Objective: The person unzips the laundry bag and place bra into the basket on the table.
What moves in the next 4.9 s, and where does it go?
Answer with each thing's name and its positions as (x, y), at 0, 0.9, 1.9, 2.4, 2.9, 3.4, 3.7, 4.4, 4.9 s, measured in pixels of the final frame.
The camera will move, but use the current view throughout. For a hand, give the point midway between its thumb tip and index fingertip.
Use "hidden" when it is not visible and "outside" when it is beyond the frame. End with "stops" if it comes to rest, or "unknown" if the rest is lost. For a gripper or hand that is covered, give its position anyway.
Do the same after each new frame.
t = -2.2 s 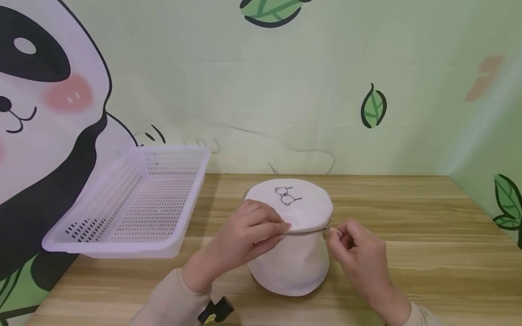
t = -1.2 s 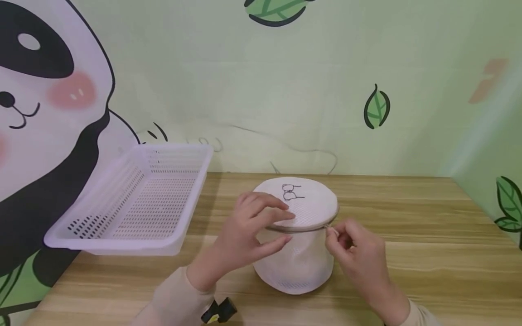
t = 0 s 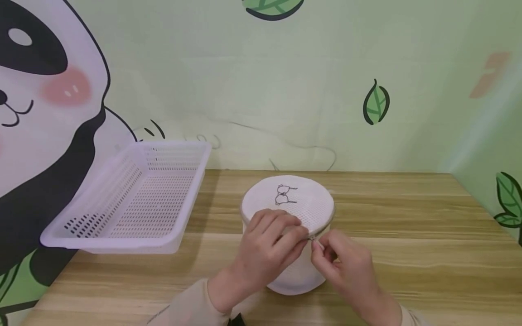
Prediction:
left hand: (300, 227) (292, 230) (284, 225) (277, 217) (286, 224) (300, 233) (302, 231) (294, 226) (291, 226)
right hand: (312, 241) (320, 235) (328, 227) (327, 228) (326, 229) (324, 233) (320, 239) (316, 244) (320, 238)

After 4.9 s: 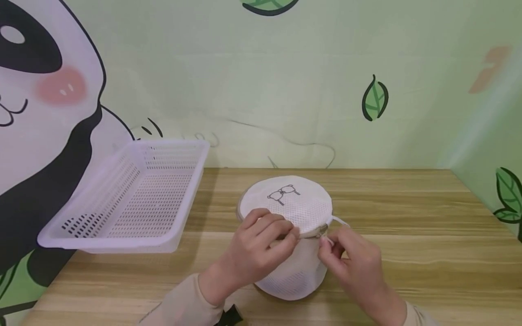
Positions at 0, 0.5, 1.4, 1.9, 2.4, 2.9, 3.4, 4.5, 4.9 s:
left hand: (290, 224) (289, 226) (295, 227) (299, 230) (299, 231) (272, 214) (253, 205) (256, 213) (261, 217)
right hand: (319, 236) (321, 231) (322, 230) (325, 231) (335, 228) (322, 215) (316, 213) (290, 220) (291, 229)

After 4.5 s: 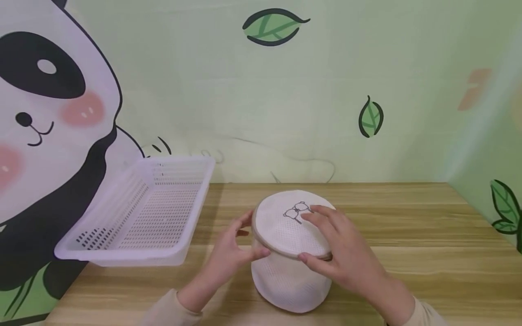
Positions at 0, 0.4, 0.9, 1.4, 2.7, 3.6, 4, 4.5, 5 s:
left hand: (260, 224) (265, 227) (265, 226) (264, 227) (256, 232) (258, 234) stops
right hand: (293, 229) (294, 238) (286, 239) (291, 239) (289, 243) (282, 237) (285, 241) (289, 236) (294, 235)

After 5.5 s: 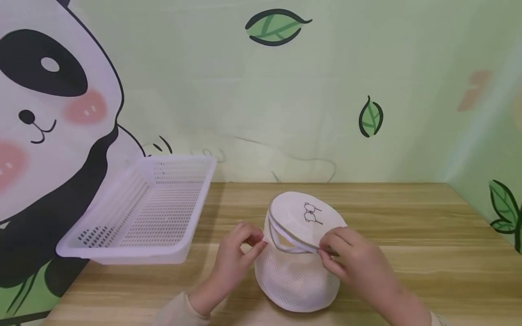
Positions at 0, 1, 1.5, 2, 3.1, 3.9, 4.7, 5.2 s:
right hand: (314, 241) (334, 226) (358, 212) (374, 214) (396, 225) (378, 234) (377, 242) (383, 244)

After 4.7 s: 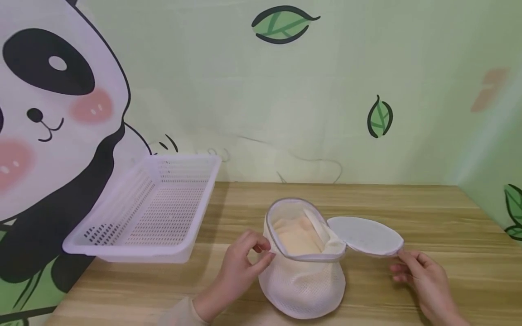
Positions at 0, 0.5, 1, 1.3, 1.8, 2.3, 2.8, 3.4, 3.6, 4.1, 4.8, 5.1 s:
left hand: (267, 244) (268, 243) (270, 246) (271, 248) (271, 248) (272, 249) (273, 250) (272, 249) (272, 248) (268, 236) (305, 223) (308, 231)
right hand: (384, 246) (391, 249) (390, 230) (357, 226) (346, 245) (333, 261) (322, 267) (329, 266) (329, 266) (328, 267) (326, 271) (326, 272)

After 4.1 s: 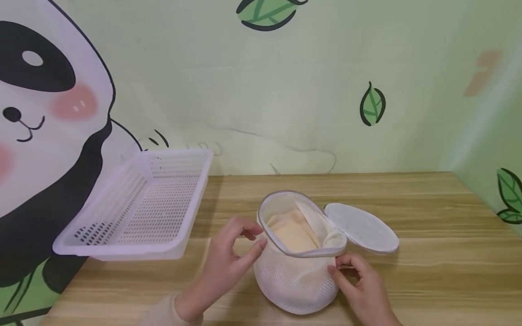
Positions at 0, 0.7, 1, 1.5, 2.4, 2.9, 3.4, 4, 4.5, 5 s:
white mesh laundry bag: (299, 254) (298, 256) (298, 256) (298, 258) (297, 260) (296, 261) (297, 263) stops
beige bra: (291, 232) (291, 232) (291, 232) (291, 232) (296, 244) (294, 247) (295, 249) (292, 241) (291, 236) (289, 226)
left hand: (260, 231) (298, 216) (301, 224) (296, 236) (291, 233) (288, 240) (291, 244) (286, 236) (281, 225) (275, 208)
right hand: (322, 258) (320, 262) (320, 264) (319, 268) stops

